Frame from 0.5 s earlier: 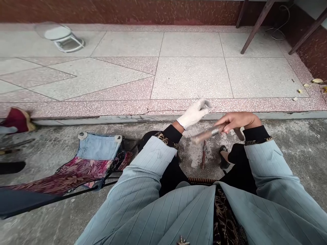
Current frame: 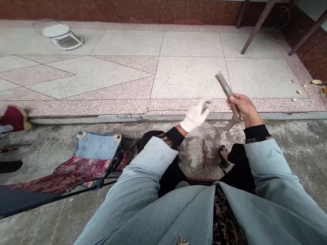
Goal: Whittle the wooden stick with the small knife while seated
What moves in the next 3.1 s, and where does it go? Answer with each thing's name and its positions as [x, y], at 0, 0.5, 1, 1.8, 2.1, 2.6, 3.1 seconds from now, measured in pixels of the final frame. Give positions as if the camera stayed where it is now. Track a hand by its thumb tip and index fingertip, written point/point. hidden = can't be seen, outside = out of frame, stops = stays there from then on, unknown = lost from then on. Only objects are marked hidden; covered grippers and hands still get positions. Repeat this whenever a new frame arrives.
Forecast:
wooden stick with wire wrapping: [229, 97] [216, 131] [237, 95] [230, 106] [235, 96] [217, 129] [233, 96]
thin metal wire: [210, 109] [211, 110] [204, 101] [206, 101] stops
right hand: [230, 96]/[228, 97] [224, 134]/[218, 133] [236, 92]/[233, 93] [234, 110]/[223, 107] [234, 93]/[231, 95] [223, 131]/[218, 129] [234, 92]/[229, 94]

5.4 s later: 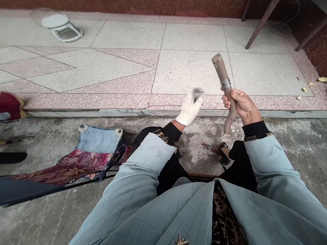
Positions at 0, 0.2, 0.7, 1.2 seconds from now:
wooden stick with wire wrapping: [228, 93] [224, 93] [230, 82] [217, 108]
thin metal wire: [202, 95] [199, 94] [202, 93] [206, 101]
left hand: [199, 98]/[202, 91] [195, 96]/[198, 89] [200, 98]/[203, 92] [203, 103]/[207, 99]
right hand: [231, 92]/[224, 93] [228, 93]/[221, 94] [232, 79]/[222, 79] [219, 116]/[216, 112]

